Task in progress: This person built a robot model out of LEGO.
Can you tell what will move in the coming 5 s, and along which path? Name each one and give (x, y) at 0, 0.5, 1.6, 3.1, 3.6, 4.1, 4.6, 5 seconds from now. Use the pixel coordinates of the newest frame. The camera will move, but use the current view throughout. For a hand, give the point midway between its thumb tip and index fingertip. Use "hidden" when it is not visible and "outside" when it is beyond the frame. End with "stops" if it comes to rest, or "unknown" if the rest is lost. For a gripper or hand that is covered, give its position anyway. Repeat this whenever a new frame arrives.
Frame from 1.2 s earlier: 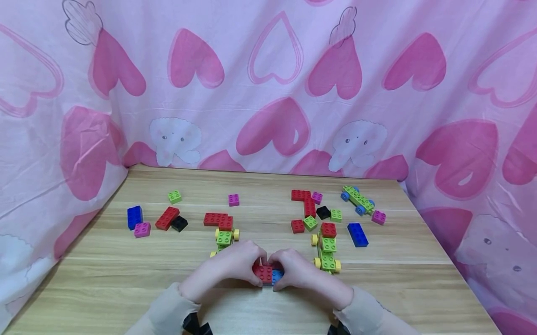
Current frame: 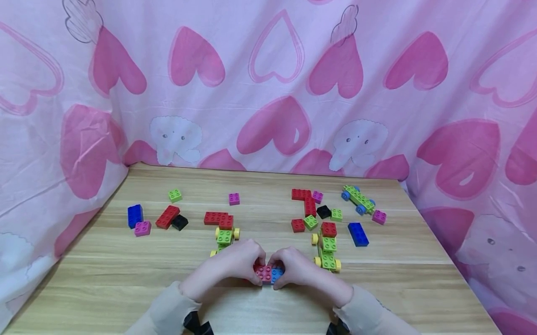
right hand: (271, 281) (270, 281) (266, 280) (285, 234) (302, 198) (307, 191) stops

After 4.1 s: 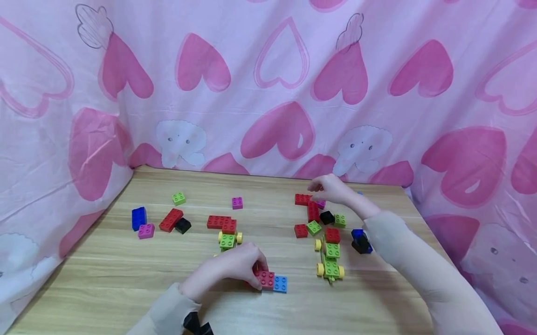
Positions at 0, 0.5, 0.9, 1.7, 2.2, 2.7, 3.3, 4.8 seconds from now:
red 2x4 brick: (304, 199) (304, 199) (304, 199) (303, 198) (303, 198) (305, 193) (314, 186) (290, 261)
right hand: (311, 195) (312, 196) (310, 197) (304, 200) (303, 202) (305, 194) (314, 189) (288, 265)

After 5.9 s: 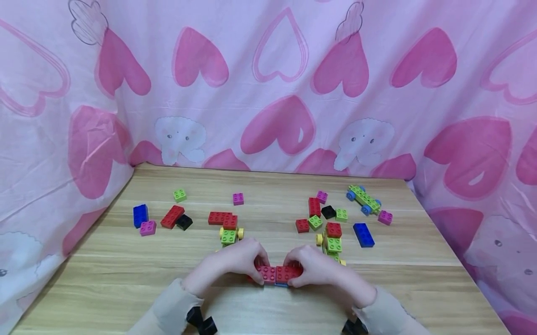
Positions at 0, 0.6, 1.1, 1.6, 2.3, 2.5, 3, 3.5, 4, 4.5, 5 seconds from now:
red 2x4 brick: (288, 274) (287, 275) (286, 274) (285, 274) (284, 274) (284, 273) (283, 274) (283, 274) (283, 274) (278, 275) (276, 274)
right hand: (286, 278) (284, 280) (279, 281) (278, 282) (278, 281) (279, 281) (281, 283) (281, 283) (279, 281) (270, 283) (268, 281)

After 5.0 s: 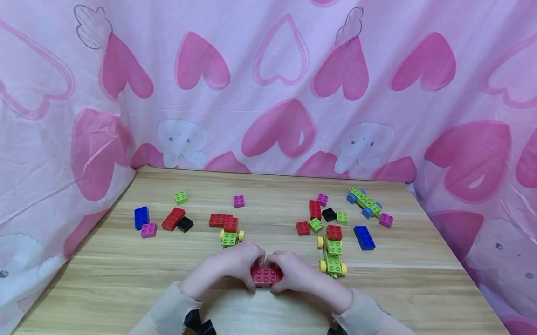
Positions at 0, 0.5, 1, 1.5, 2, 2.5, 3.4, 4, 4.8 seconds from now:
red 2x4 brick: (258, 276) (261, 262) (261, 249) (261, 238) (262, 233) (262, 227) (260, 221) (260, 221) (256, 225)
red 2x4 brick: (276, 276) (280, 263) (281, 250) (279, 238) (280, 233) (280, 227) (278, 222) (278, 221) (274, 224)
green brick car with yellow wheels and red top: (229, 242) (229, 242) (229, 242) (229, 242) (229, 242) (229, 242) (228, 245) (242, 252) (243, 254)
left hand: (257, 283) (263, 268) (264, 254) (260, 240) (251, 229) (236, 223) (237, 227) (253, 234) (254, 238)
right hand: (268, 283) (271, 270) (269, 255) (264, 242) (265, 236) (265, 231) (263, 226) (263, 225) (260, 228)

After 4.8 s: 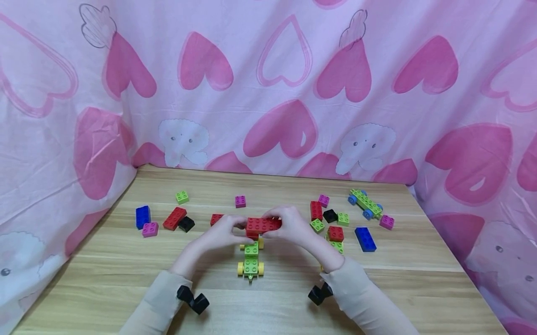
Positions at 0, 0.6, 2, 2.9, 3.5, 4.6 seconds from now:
right hand: (262, 229) (261, 229) (260, 231) (251, 230) stops

